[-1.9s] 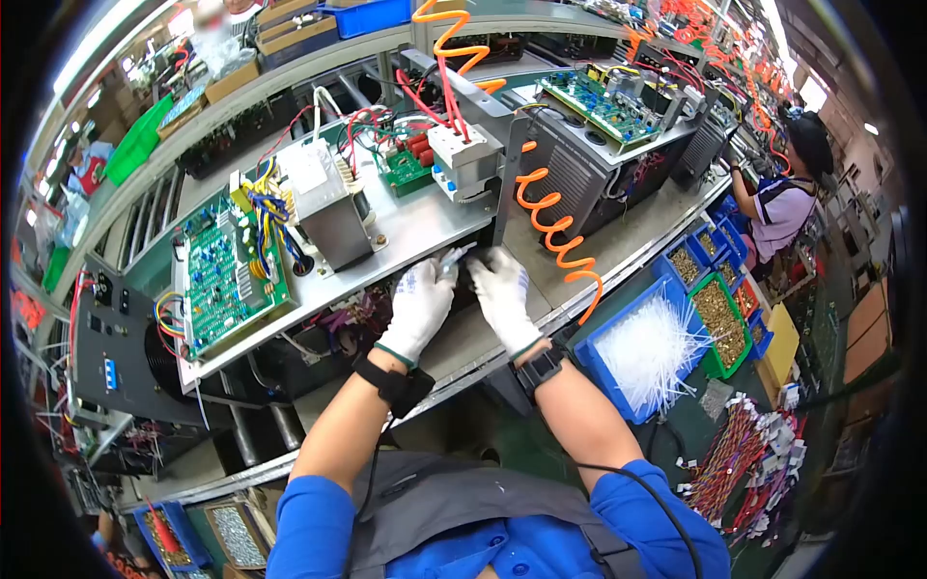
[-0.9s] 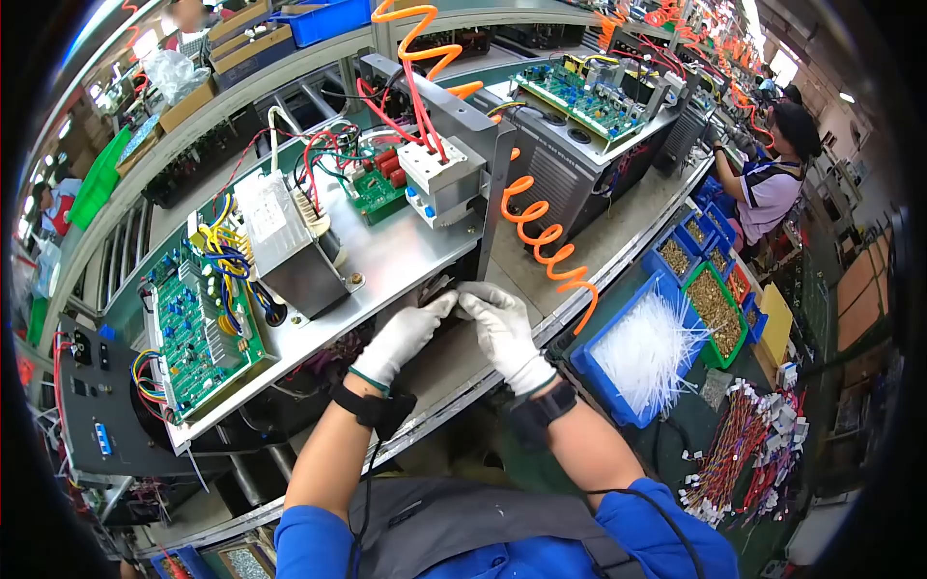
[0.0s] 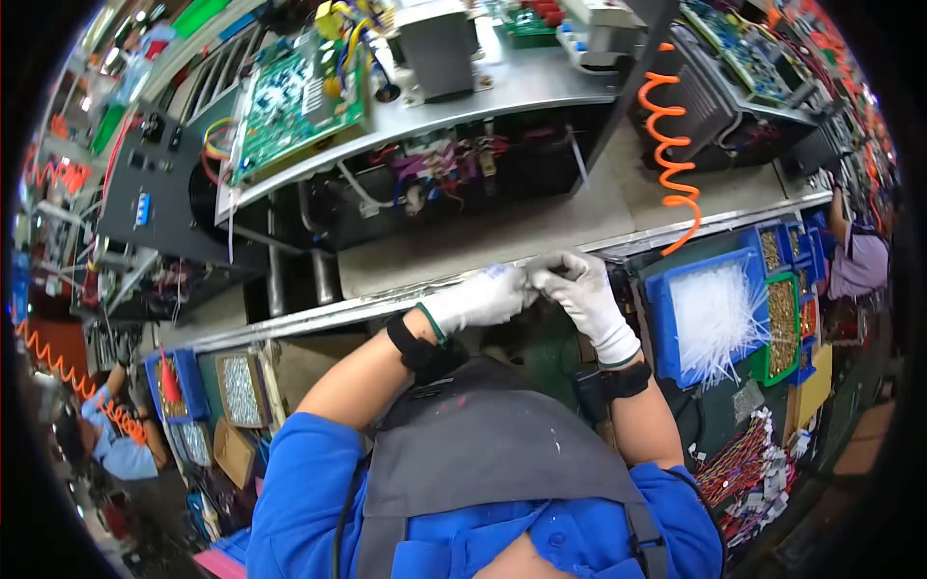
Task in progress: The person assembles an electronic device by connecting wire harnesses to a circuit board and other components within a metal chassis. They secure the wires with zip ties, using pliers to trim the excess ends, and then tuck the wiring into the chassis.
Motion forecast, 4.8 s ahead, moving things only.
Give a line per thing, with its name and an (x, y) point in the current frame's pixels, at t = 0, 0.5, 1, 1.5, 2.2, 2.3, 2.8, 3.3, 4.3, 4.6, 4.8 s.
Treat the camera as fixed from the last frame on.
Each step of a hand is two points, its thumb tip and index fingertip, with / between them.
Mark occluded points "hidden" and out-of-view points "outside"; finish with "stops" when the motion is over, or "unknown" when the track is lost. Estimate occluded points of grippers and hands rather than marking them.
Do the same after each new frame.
bunch of white zip ties: hidden hidden (429, 263) (449, 284) (422, 252) (426, 251) (434, 234) (438, 220) (443, 212) (442, 242) (446, 256)
thin wire with yellow tip: hidden (456, 200) (456, 200) (456, 200) (451, 215) (450, 218) (458, 220) hidden hidden (453, 228) (448, 232)
left hand: (529, 290)/(527, 296) (434, 288)/(448, 296) (438, 271)/(452, 274) (458, 257)/(474, 262) (428, 219)/(435, 224) (431, 215)/(433, 223) (445, 221)/(442, 237) (447, 228)/(457, 232) (455, 213)/(451, 211) (453, 236)/(447, 233) (451, 255)/(448, 246)
right hand: (537, 276)/(534, 261) (478, 242)/(474, 246) (458, 261)/(457, 255) (474, 303)/(468, 288) (462, 202)/(460, 202) (463, 200)/(459, 200) (470, 209)/(461, 208) (470, 223)/(464, 216) (461, 216)/(463, 210) (468, 222)/(471, 227) (463, 248)/(463, 252)

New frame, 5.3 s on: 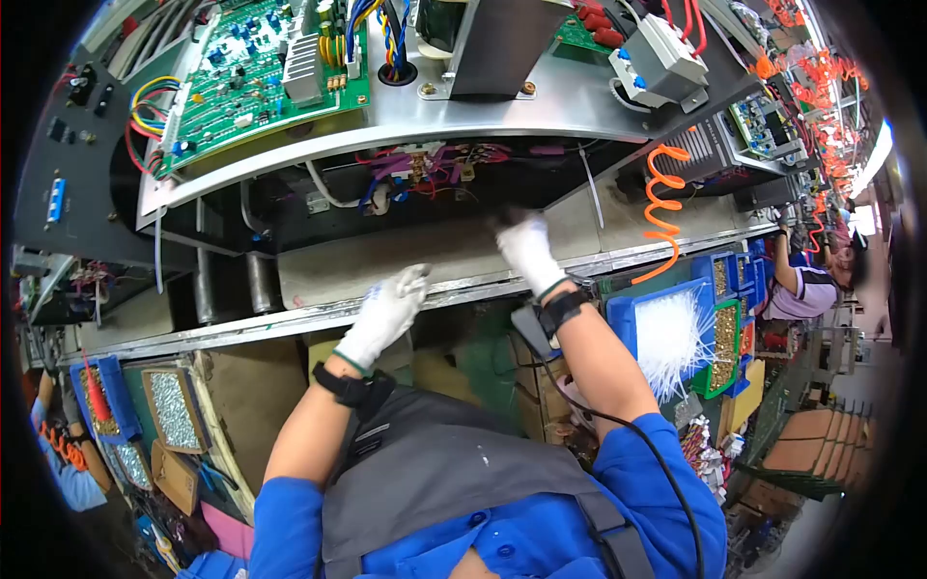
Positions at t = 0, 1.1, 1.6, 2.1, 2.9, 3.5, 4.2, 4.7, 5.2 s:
bunch of white zip ties: hidden (371, 287) (312, 278) (249, 267) (299, 259) (282, 237) (284, 236) (293, 235) (455, 319)
left hand: (416, 294)/(425, 275) (380, 290)/(383, 295) (323, 268)/(324, 266) (270, 247)/(267, 240) (319, 264)/(310, 250) (289, 238)/(275, 230) (293, 236)/(279, 230) (301, 236)/(288, 225) (482, 331)/(485, 335)
right hand: (486, 230)/(493, 228) (478, 198)/(492, 196) (479, 202)/(490, 188) (387, 268)/(381, 255) (326, 258)/(331, 268) (405, 250)/(409, 241) (407, 249)/(411, 242) (402, 254)/(410, 241) (467, 319)/(460, 306)

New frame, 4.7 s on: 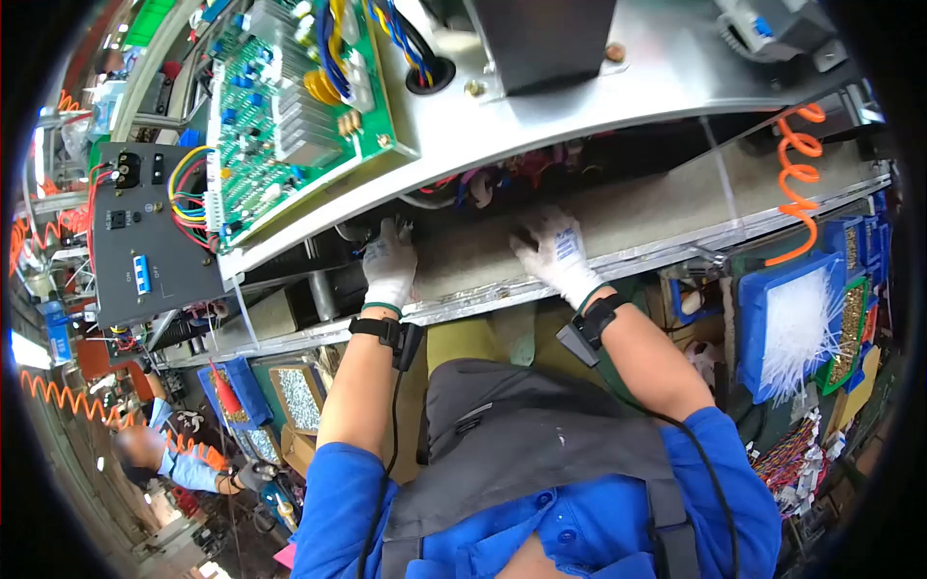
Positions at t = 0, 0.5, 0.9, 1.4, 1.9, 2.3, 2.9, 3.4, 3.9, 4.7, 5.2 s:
bunch of white zip ties: (397, 232) (566, 331) (518, 262) (469, 259) (459, 233) (473, 269) (493, 227) (485, 231) (476, 235) (481, 236) (477, 261)
white zip tie: hidden hidden (640, 335) (482, 237) (470, 211) (498, 242) (512, 193) (486, 196) (487, 205) (489, 220) (497, 241)
left hand: (405, 232)/(391, 222) (594, 345)/(601, 343) (520, 273)/(522, 255) (467, 262)/(469, 260) (467, 228)/(463, 217) (483, 270)/(484, 260) (502, 216)/(488, 225) (478, 217)/(461, 214) (494, 239)/(498, 235) (495, 235)/(490, 225) (484, 250)/(475, 233)
right hand: (515, 240)/(522, 224) (580, 329)/(573, 314) (705, 306)/(689, 288) (503, 232)/(508, 196) (481, 197)/(484, 176) (503, 262)/(498, 232) (538, 207)/(538, 202) (498, 195)/(492, 191) (513, 214)/(502, 200) (506, 234)/(501, 223) (520, 232)/(509, 192)

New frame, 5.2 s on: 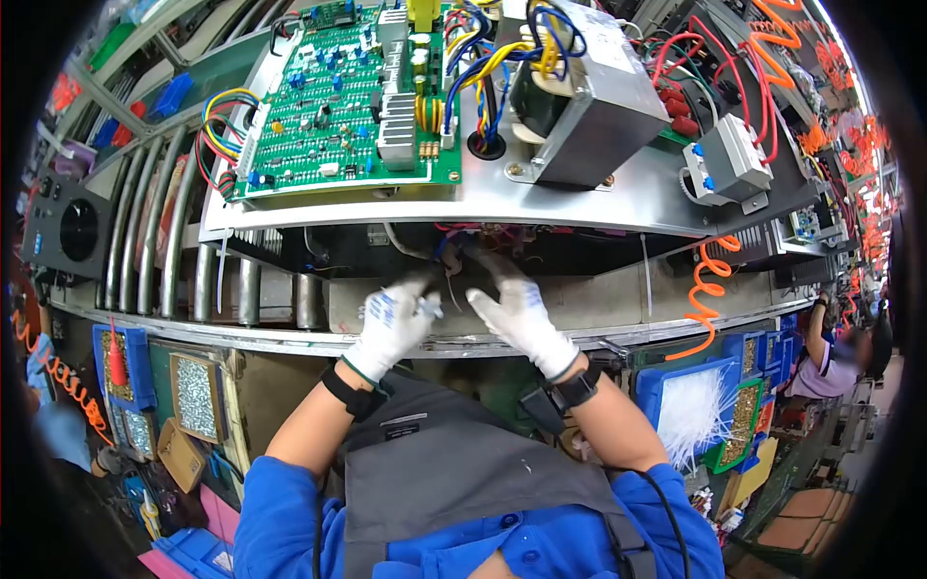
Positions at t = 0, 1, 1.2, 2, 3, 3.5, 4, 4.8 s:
bunch of white zip ties: (427, 307) (474, 348) (458, 333) (406, 283) (429, 310) (430, 315) (398, 291) (410, 292)
white zip tie: hidden hidden (507, 326) (486, 272) (462, 268) (449, 266) (455, 270) hidden
left hand: (436, 299)/(431, 283) (498, 360)/(493, 374) (418, 309)/(414, 300) (436, 276)/(426, 267) (443, 263)/(435, 262) (431, 264)/(430, 264) (417, 275)/(406, 289) (420, 294)/(427, 286)
right hand: (475, 291)/(475, 257) (498, 354)/(487, 345) (559, 324)/(553, 311) (509, 280)/(509, 277) (460, 256)/(458, 251) (462, 257)/(461, 255) (450, 270)/(446, 257) (460, 277)/(457, 267)

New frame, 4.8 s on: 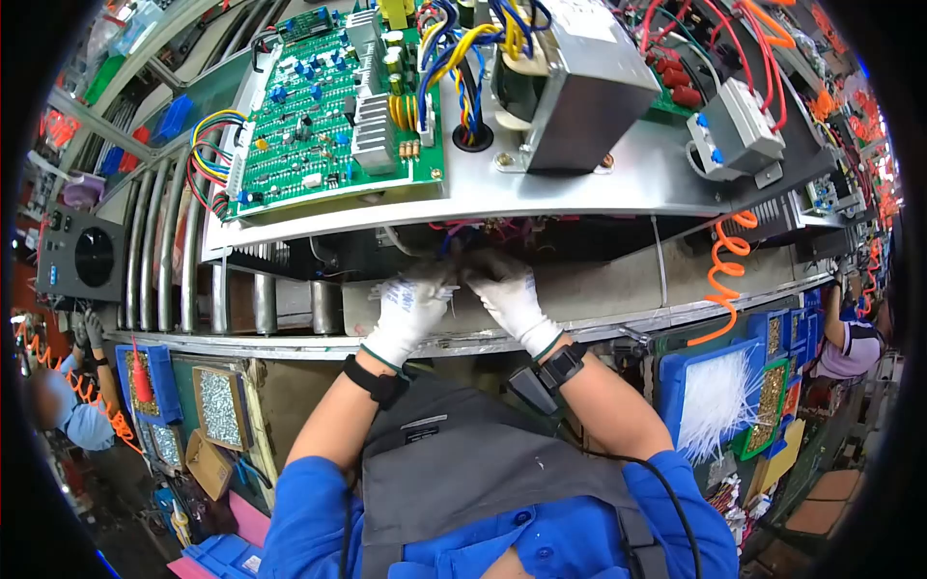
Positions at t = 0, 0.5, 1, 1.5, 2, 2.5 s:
bunch of white zip ties: (420, 291) (429, 290) (431, 291) (443, 293) (430, 291) hidden
left hand: (431, 292)/(437, 283) (455, 283)/(452, 248) (452, 287)/(453, 244) (454, 286)/(450, 245) (452, 286)/(461, 265) (377, 315)/(383, 306)
right hand: (467, 273)/(463, 263) (490, 275)/(486, 256) (482, 278)/(476, 263) (463, 297)/(462, 293) (449, 277)/(449, 244) (468, 281)/(474, 260)

